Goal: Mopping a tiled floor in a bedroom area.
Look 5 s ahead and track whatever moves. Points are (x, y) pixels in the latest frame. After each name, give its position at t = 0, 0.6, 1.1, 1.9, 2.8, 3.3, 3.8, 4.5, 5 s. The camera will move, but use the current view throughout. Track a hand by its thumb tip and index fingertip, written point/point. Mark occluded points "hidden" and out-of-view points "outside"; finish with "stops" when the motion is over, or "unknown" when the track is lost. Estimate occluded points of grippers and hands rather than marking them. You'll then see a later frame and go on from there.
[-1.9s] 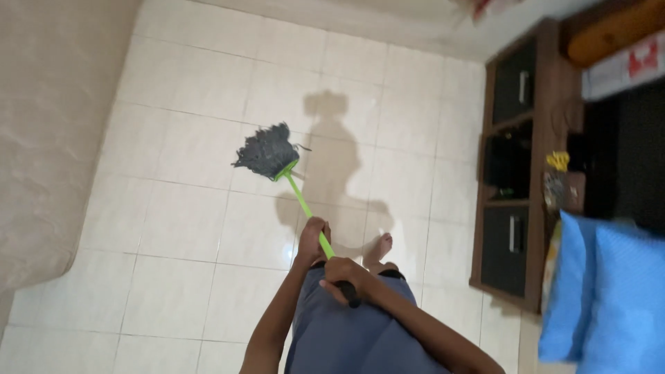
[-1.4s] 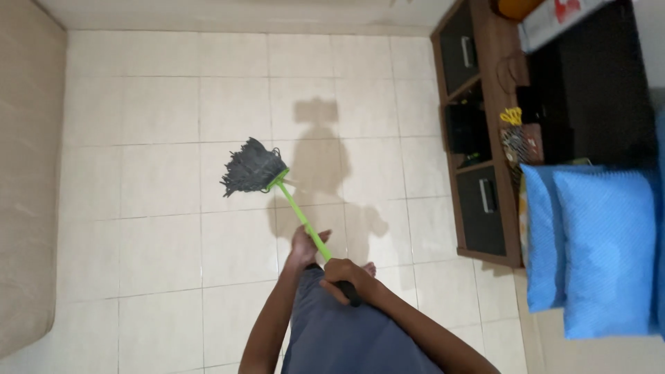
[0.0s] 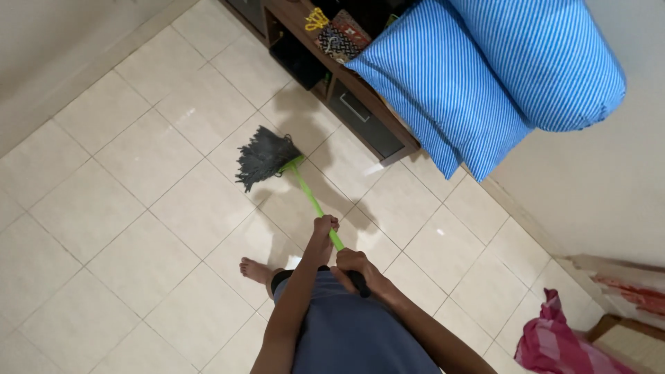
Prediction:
green-handled string mop: (299, 178) (328, 180) (303, 187) (238, 222) (175, 302) (169, 334) (163, 338) (177, 287) (224, 252)
left hand: (333, 216)/(334, 219) (355, 210)/(355, 215) (351, 224)/(343, 227) (297, 239)/(295, 245) (245, 278)/(248, 283) (235, 299)/(248, 303) (237, 302)/(233, 303) (242, 274)/(241, 276) (279, 249)/(278, 252)
right hand: (333, 268)/(351, 274) (351, 272)/(366, 280) (346, 274)/(368, 276) (296, 300)/(311, 296) (260, 341)/(269, 324) (255, 362)/(263, 351) (236, 361)/(246, 349) (253, 327)/(265, 323) (286, 303)/(297, 304)

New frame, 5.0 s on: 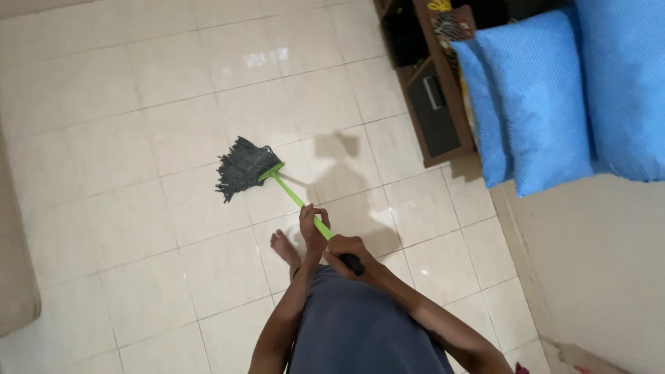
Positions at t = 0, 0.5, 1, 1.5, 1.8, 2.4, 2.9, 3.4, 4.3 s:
green-handled string mop: (284, 185) (342, 189) (382, 196) (409, 204) (422, 212) (417, 219) (383, 211) (331, 213) (242, 242)
left hand: (323, 209)/(321, 211) (369, 219)/(366, 220) (398, 231)/(397, 231) (415, 242)/(413, 241) (423, 247)/(421, 246) (409, 248)/(399, 251) (381, 246)/(374, 248) (345, 243)/(338, 249) (279, 258)/(276, 270)
right hand: (325, 254)/(334, 260) (371, 265)/(378, 272) (403, 273)/(407, 282) (416, 282)/(417, 289) (418, 282)/(419, 288) (396, 324)/(404, 308) (366, 328)/(371, 311) (331, 336)/(333, 315) (284, 366)/(281, 341)

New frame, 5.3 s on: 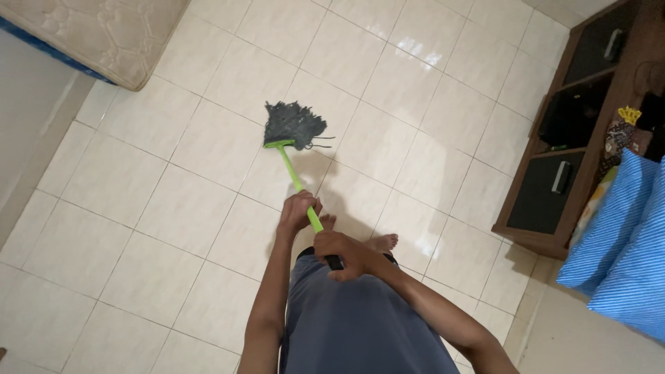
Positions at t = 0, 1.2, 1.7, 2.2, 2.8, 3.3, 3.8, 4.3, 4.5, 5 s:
green-handled string mop: (288, 162) (337, 164) (375, 185) (411, 213) (441, 263) (458, 301) (466, 328) (467, 332) (465, 323) (439, 277)
left hand: (319, 200)/(312, 209) (353, 211)/(344, 219) (379, 232)/(369, 238) (400, 258)/(390, 260) (413, 299)/(402, 298) (418, 326)/(405, 321) (415, 340)/(402, 332) (411, 342)/(402, 337) (412, 340)/(404, 335) (394, 309)/(390, 307)
right hand: (329, 278)/(331, 262) (353, 284)/(358, 277) (372, 301)/(380, 297) (391, 329)/(398, 328) (400, 365)/(404, 370) outside outside outside outside (349, 371)/(362, 367)

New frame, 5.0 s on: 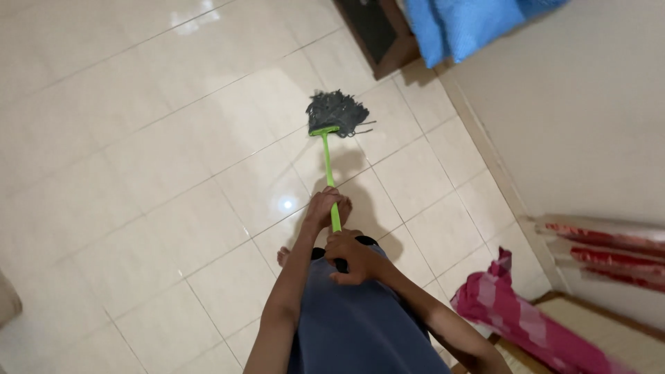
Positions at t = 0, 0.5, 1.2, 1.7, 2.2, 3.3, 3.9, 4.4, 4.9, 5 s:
green-handled string mop: (327, 151) (264, 159) (173, 195) (125, 209) (117, 224) (129, 201) (214, 161) (274, 165) (313, 171) (322, 171)
left hand: (342, 204)/(340, 206) (305, 201)/(301, 207) (239, 215)/(240, 224) (203, 214)/(206, 223) (197, 216)/(202, 225) (201, 210)/(203, 220) (264, 191)/(263, 200) (308, 203)/(306, 211) (335, 212)/(330, 221) (341, 213)/(336, 222)
right hand: (334, 280)/(340, 266) (305, 284)/(305, 270) (252, 295)/(255, 277) (233, 277)/(230, 264) (235, 258)/(230, 247) (228, 266)/(229, 255) (277, 257)/(281, 245) (307, 270)/(307, 261) (330, 288)/(341, 279) (334, 290)/(344, 281)

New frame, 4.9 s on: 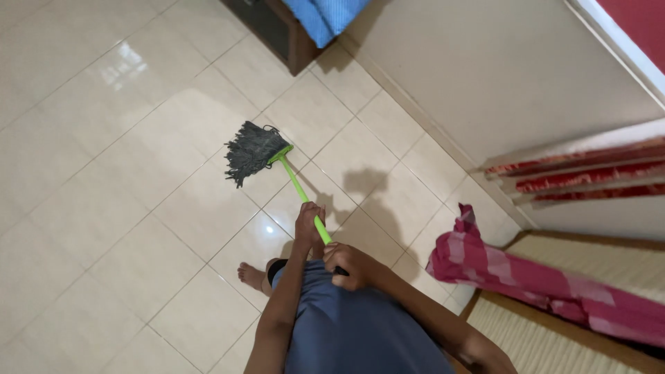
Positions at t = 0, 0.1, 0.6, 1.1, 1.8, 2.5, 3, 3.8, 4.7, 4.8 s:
green-handled string mop: (290, 171) (299, 169) (341, 168) (371, 180) (346, 177) (278, 193) (213, 227) (127, 287) (122, 341) (123, 335)
left hand: (324, 206)/(321, 217) (330, 206)/(327, 216) (356, 212)/(349, 220) (370, 227)/(363, 233) (360, 223)/(356, 229) (318, 230)/(314, 237) (275, 243)/(273, 250) (207, 270)/(211, 279) (203, 296)/(210, 302) (206, 293)/(211, 298)
right hand: (338, 283)/(346, 270) (341, 283)/(350, 272) (352, 294)/(361, 281) (356, 306)/(365, 299) (363, 309)/(371, 295) (340, 314)/(343, 298) (310, 321)/(311, 304) (256, 322)/(251, 314) (249, 333)/(241, 320) (250, 332)/(243, 319)

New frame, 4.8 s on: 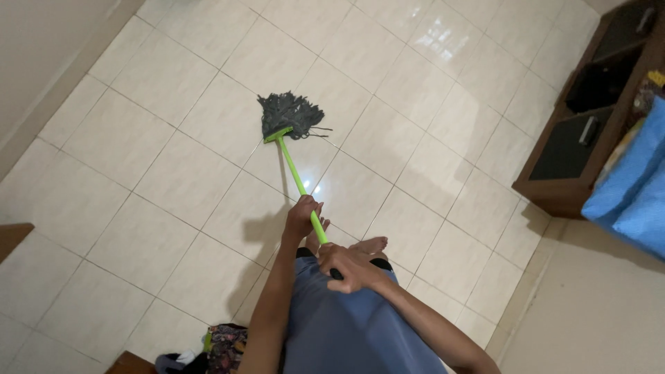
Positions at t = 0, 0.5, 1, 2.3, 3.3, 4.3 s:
green-handled string mop: (287, 155) (325, 153) (364, 166) (432, 251) (454, 322) (449, 321)
left hand: (322, 206)/(316, 210) (347, 208)/(338, 214) (370, 220)/(361, 225) (400, 293)/(389, 290) (398, 341)/(388, 334) (397, 337)/(387, 332)
right hand: (333, 285)/(342, 274) (345, 286)/(352, 282) (360, 298)/(366, 293) (371, 352)/(381, 354) outside outside

